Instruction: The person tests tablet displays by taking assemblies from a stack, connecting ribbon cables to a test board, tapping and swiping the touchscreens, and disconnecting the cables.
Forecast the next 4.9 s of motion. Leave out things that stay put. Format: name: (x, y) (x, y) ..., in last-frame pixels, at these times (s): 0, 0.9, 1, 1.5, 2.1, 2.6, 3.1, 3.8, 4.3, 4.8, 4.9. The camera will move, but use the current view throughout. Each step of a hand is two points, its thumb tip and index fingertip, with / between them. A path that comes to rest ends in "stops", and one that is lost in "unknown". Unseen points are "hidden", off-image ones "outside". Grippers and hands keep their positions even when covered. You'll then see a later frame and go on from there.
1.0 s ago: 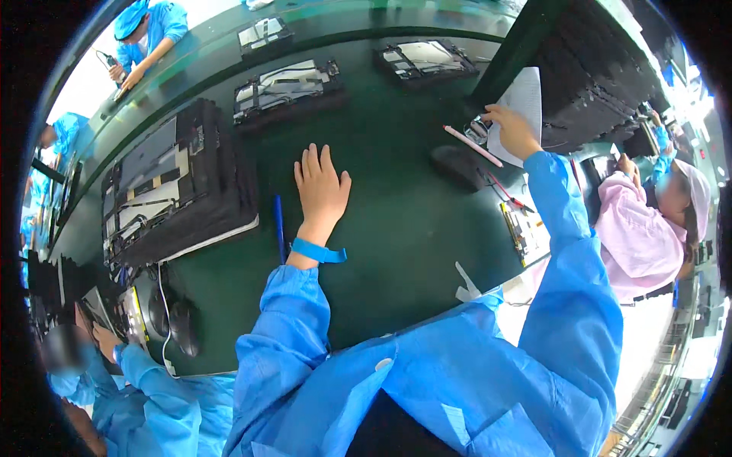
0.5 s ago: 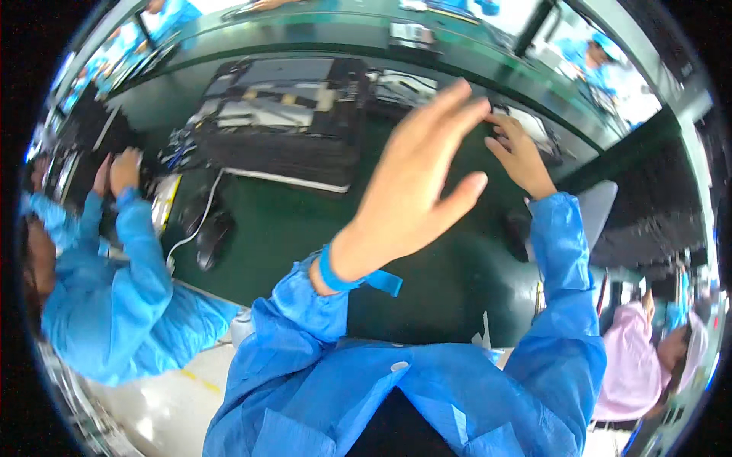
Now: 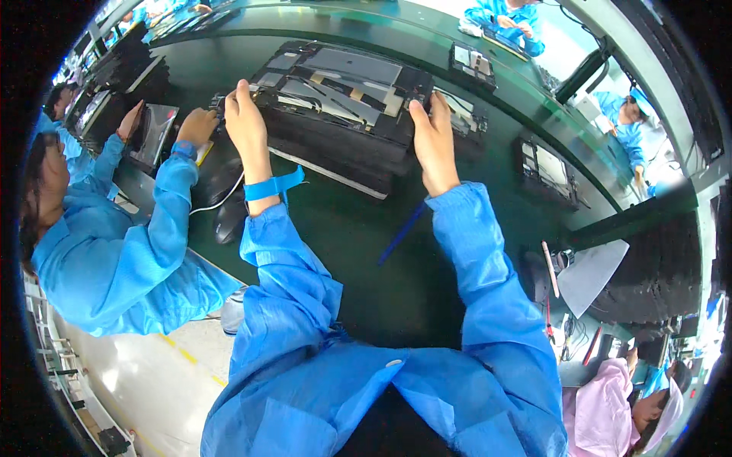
tablet display assembly with ribbon cables: (337, 89) (470, 310) (463, 317) (464, 321) (466, 323) (460, 322) (456, 317) (497, 296) (489, 354) (450, 317) (440, 316)
left hand: (241, 82)/(240, 86) (403, 301)/(399, 283) (397, 315)/(393, 293) (482, 325)/(478, 313) (423, 257)/(418, 238) (398, 272)/(409, 255) (408, 259)/(423, 252) (462, 238)/(473, 212) (471, 398)/(487, 402) (392, 346)/(433, 326) (406, 343)/(444, 308)
right hand: (414, 104)/(432, 93) (516, 340)/(532, 318) (507, 344)/(524, 324) (473, 342)/(494, 315) (511, 354)/(513, 349) (519, 350)/(518, 344) (532, 378)/(530, 359) (527, 442)/(509, 382) (561, 337)/(541, 324) (513, 341)/(523, 316) (516, 339)/(527, 319)

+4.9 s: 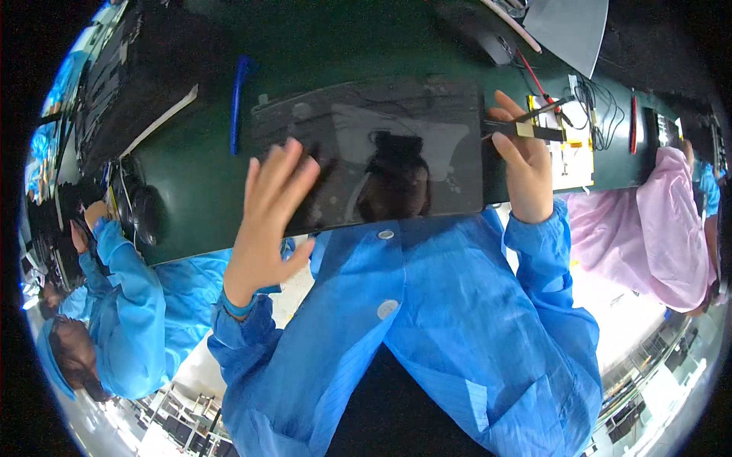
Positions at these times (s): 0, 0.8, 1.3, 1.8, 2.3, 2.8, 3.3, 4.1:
tablet display assembly with ribbon cables: (371, 154) (402, 147) (414, 141) stops
left hand: (308, 226)/(313, 158) (382, 140)/(379, 81) (521, 147)/(508, 144) (533, 129)/(523, 135) (529, 132)/(521, 135) (537, 126)/(524, 125) (557, 169)/(566, 159) (553, 176)/(572, 144)
right hand: (493, 138)/(497, 100) (541, 173)/(554, 139) (537, 173)/(559, 140) (537, 166)/(554, 132) (535, 167)/(549, 134) (539, 163)/(539, 139) (568, 167)/(576, 140) (572, 166)/(566, 167)

